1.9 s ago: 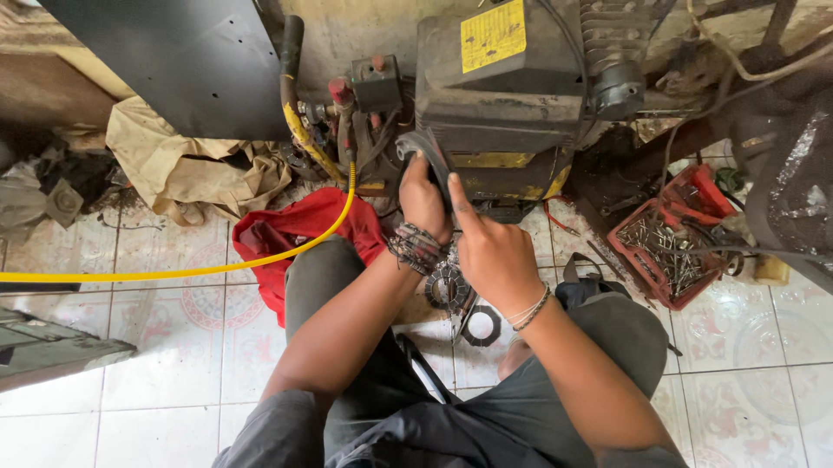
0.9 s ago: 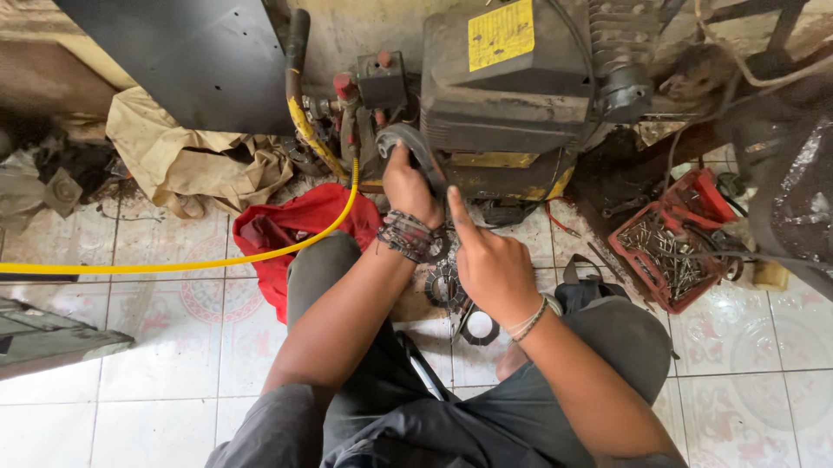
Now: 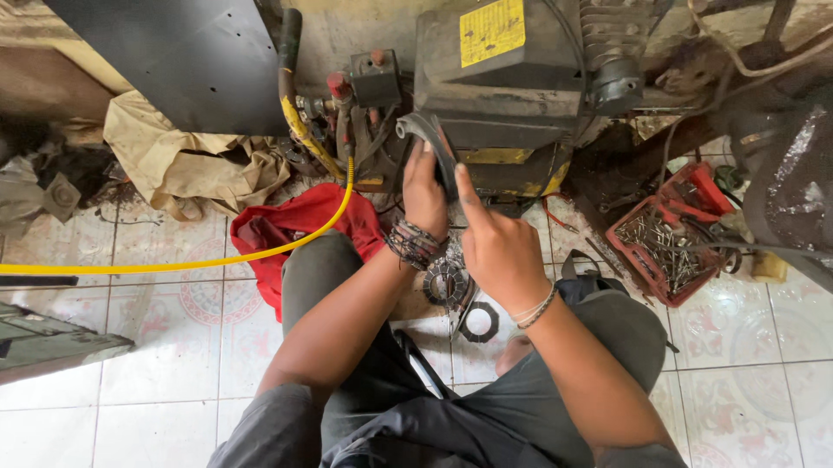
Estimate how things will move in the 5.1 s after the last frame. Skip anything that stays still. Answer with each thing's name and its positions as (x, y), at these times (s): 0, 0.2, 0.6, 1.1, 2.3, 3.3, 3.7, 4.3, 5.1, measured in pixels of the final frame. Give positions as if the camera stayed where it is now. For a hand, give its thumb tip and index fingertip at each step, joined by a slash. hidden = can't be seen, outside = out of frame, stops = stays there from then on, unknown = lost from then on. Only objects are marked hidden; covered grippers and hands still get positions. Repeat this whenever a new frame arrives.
curved grey brake shoe: (440, 146) (415, 135) (422, 132) (446, 148) (458, 155) (424, 151) (427, 150) (445, 163) (440, 157)
hacksaw blade: (457, 166) (451, 188) (457, 181) (462, 163) (471, 156) (448, 185) (451, 181) (457, 161) (452, 161)
left hand: (432, 155)/(436, 133) (404, 143)/(405, 126) (423, 143)/(419, 125) (438, 154)/(436, 137) (452, 153)/(452, 140) (406, 149)/(413, 137) (416, 153)/(417, 136) (440, 166)/(443, 149) (427, 157)/(429, 140)
right hand: (478, 221)/(458, 164) (477, 243)/(454, 189) (485, 235)/(462, 181) (482, 222)/(463, 162) (488, 211)/(474, 154) (468, 235)/(449, 182) (471, 230)/(453, 177) (474, 213)/(461, 160) (470, 219)/(453, 164)

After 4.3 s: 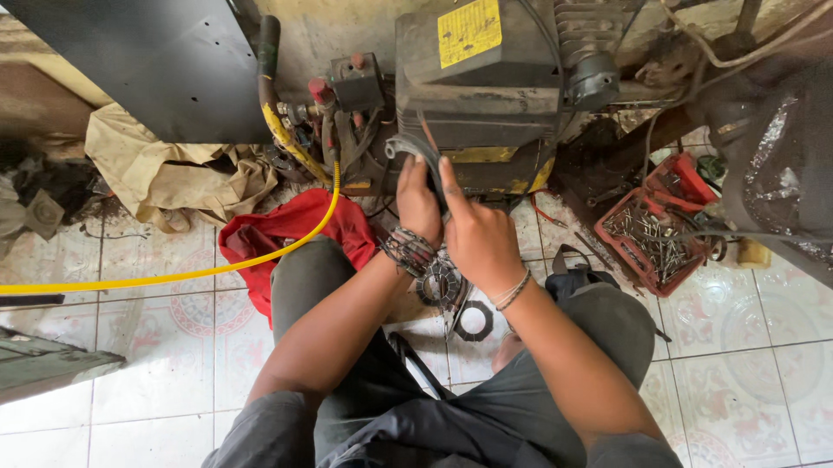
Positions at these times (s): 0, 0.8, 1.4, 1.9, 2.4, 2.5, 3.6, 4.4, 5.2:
curved grey brake shoe: (431, 162) (425, 157) (398, 145) (396, 142) (392, 137) (393, 135) (416, 140) (445, 148) (477, 179)
hacksaw blade: (440, 160) (435, 160) (423, 178) (420, 169) (430, 185) (435, 180) (440, 169) (455, 143) (537, 176)
left hand: (426, 166)/(427, 149) (412, 157)/(413, 140) (388, 146)/(389, 130) (382, 132)/(398, 126) (375, 142)/(381, 124) (373, 134)/(374, 116) (405, 146)/(403, 131) (444, 158)/(442, 137) (466, 185)/(460, 175)
right hand: (460, 211)/(444, 159) (456, 216)/(436, 163) (448, 223)/(428, 174) (444, 218)/(421, 166) (459, 236)/(434, 186) (462, 232)/(438, 181) (463, 218)/(442, 169) (475, 197)/(460, 140) (529, 176)/(551, 127)

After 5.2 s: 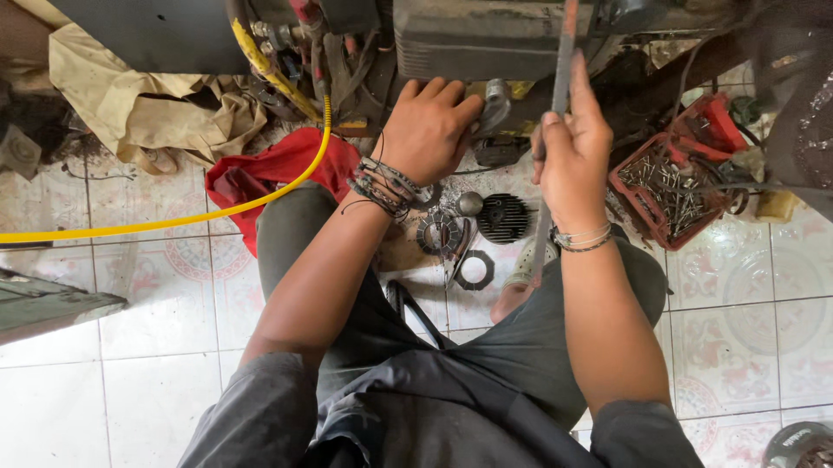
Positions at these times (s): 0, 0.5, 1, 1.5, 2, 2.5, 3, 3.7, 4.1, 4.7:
curved grey brake shoe: (487, 120) (486, 118) (486, 88) (460, 107) (460, 107) (457, 111) (461, 114) (463, 113) (447, 91) (453, 93)
hacksaw blade: (557, 117) (540, 120) (527, 110) (516, 118) (495, 123) (499, 123) (499, 126) (499, 127) (466, 96) (471, 85)
left hand: (473, 127)/(467, 114) (475, 132)/(469, 118) (486, 94)/(496, 87) (440, 90)/(447, 71) (453, 94)/(466, 87) (450, 98)/(458, 113) (458, 95)/(473, 111) (459, 98)/(467, 106) (448, 82)/(456, 61) (451, 102)/(460, 86)
right hand: (548, 116)/(580, 55) (530, 121)/(552, 65) (525, 127)/(549, 68) (515, 133)/(529, 78) (501, 133)/(499, 82) (506, 135)/(507, 83) (504, 138)/(508, 84) (504, 141)/(507, 85) (479, 154)/(478, 91) (483, 152)/(476, 79)

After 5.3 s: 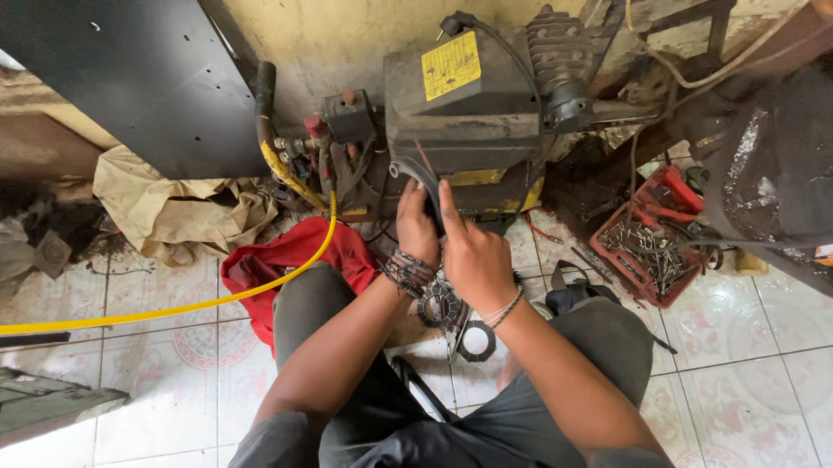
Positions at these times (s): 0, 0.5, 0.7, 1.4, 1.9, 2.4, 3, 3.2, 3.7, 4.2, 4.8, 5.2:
curved grey brake shoe: (428, 185) (413, 178) (429, 187) (420, 181) (404, 178) (424, 189) (401, 180) (410, 182) (396, 175) (422, 188) (398, 179) (409, 175)
hacksaw blade: (439, 183) (433, 195) (439, 184) (430, 185) (423, 197) (430, 184) (420, 198) (423, 189) (419, 200) (429, 185) (418, 199) (425, 191)
left hand: (427, 189)/(434, 176) (404, 179)/(412, 164) (423, 190)/(430, 177) (414, 185)/(421, 172) (395, 177)/(401, 165) (419, 196)/(426, 180) (379, 173)/(378, 165) (401, 186)/(405, 171) (381, 170)/(380, 160) (419, 184)/(415, 173) (391, 178)/(393, 165) (399, 173)/(399, 160)
right hand: (454, 236)/(441, 183) (451, 241)/(437, 191) (457, 235)/(442, 184) (448, 237)/(432, 185) (442, 245)/(426, 198) (448, 232)/(432, 183) (441, 246)/(423, 199) (440, 239)/(424, 189) (443, 246)/(425, 201) (448, 233)/(431, 184) (439, 243)/(424, 197) (442, 237)/(428, 190)

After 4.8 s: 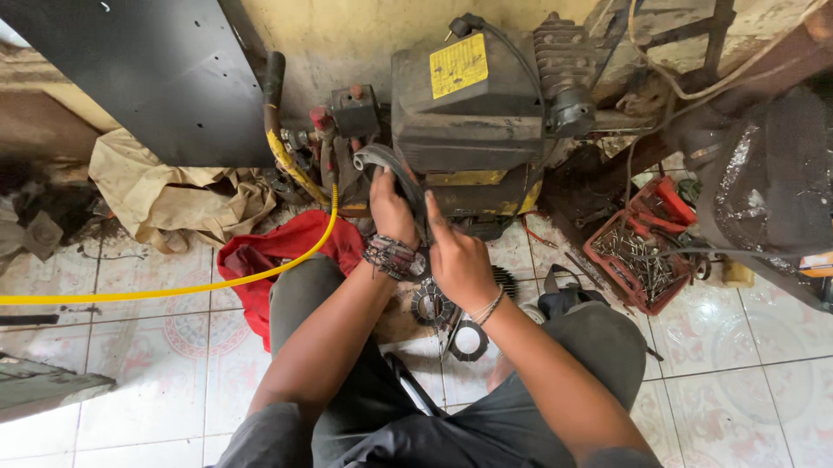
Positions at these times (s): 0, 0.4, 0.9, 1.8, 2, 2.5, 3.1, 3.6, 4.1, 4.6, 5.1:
curved grey brake shoe: (402, 174) (413, 170) (424, 178) (405, 171) (429, 184) (410, 175) (422, 180) (406, 178) (399, 173) (430, 190) (434, 190)
hacksaw blade: (423, 192) (430, 185) (436, 180) (428, 191) (439, 177) (431, 190) (434, 178) (422, 190) (422, 194) (440, 183) (443, 186)
left hand: (395, 173)/(397, 160) (404, 168)/(404, 156) (422, 183)/(423, 169) (389, 172)/(385, 158) (426, 184)/(430, 174) (401, 177)/(401, 164) (419, 184)/(420, 170) (393, 177)/(397, 167) (388, 166)/(386, 156) (429, 195)/(433, 184) (431, 194)/(438, 186)
right hand: (441, 238)/(429, 191) (445, 231)/(433, 185) (450, 227)/(438, 180) (445, 238)/(432, 192) (452, 223)/(440, 176) (448, 236)/(435, 192) (447, 224)/(437, 178) (440, 238)/(426, 190) (441, 241)/(427, 195) (452, 234)/(440, 184) (456, 235)/(445, 184)

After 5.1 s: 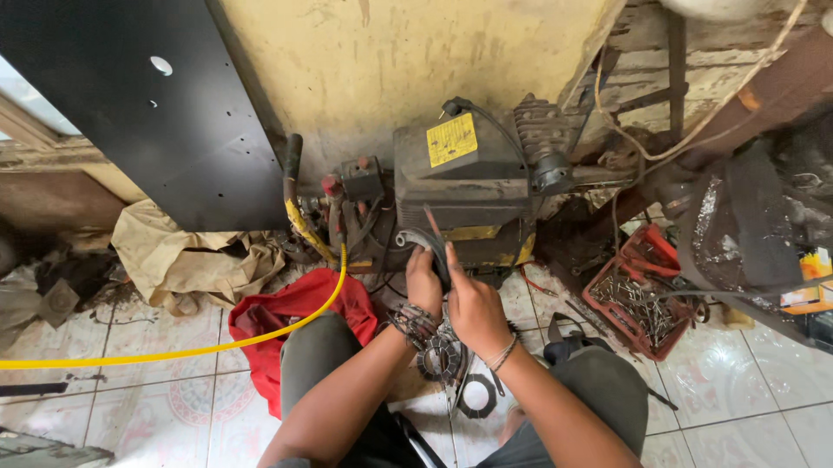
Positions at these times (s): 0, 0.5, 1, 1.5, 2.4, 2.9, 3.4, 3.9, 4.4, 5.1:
curved grey brake shoe: (435, 248) (426, 243) (435, 245) (417, 236) (429, 239) (410, 231) (419, 236) stops
left hand: (433, 253)/(438, 244) (415, 238)/(415, 230) (431, 245)/(441, 237) (412, 228)/(408, 220) (424, 237)/(430, 229) (397, 228)/(398, 215) (415, 237)/(414, 222) (420, 234)/(418, 223) (406, 238)/(410, 229) (411, 235)/(409, 225)

